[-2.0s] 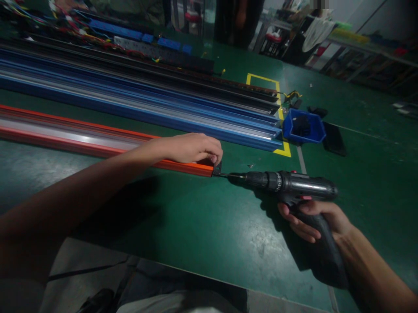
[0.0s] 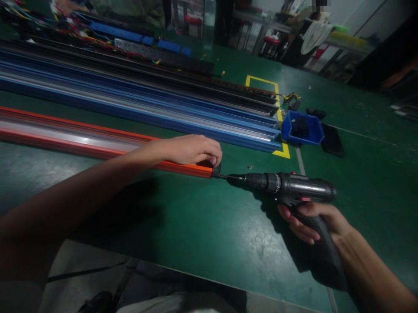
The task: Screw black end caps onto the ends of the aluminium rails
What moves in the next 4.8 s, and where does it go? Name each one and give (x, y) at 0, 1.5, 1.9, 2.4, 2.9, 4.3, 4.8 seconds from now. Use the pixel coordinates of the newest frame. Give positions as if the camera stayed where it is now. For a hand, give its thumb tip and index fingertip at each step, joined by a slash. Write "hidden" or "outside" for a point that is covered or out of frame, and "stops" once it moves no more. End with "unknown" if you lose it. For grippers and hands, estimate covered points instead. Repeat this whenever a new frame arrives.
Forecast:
right hand: (300, 210)/(286, 214) (301, 211)/(284, 213) (301, 211)/(286, 214) (300, 211)/(287, 214) (300, 211)/(285, 213) (300, 211)/(286, 213) (302, 212)/(278, 210)

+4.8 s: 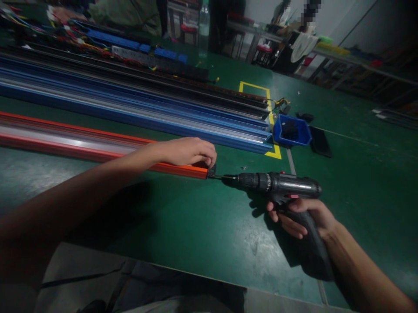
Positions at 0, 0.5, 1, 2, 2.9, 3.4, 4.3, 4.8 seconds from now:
right hand: (291, 208)/(270, 207) (290, 208)/(278, 212) stops

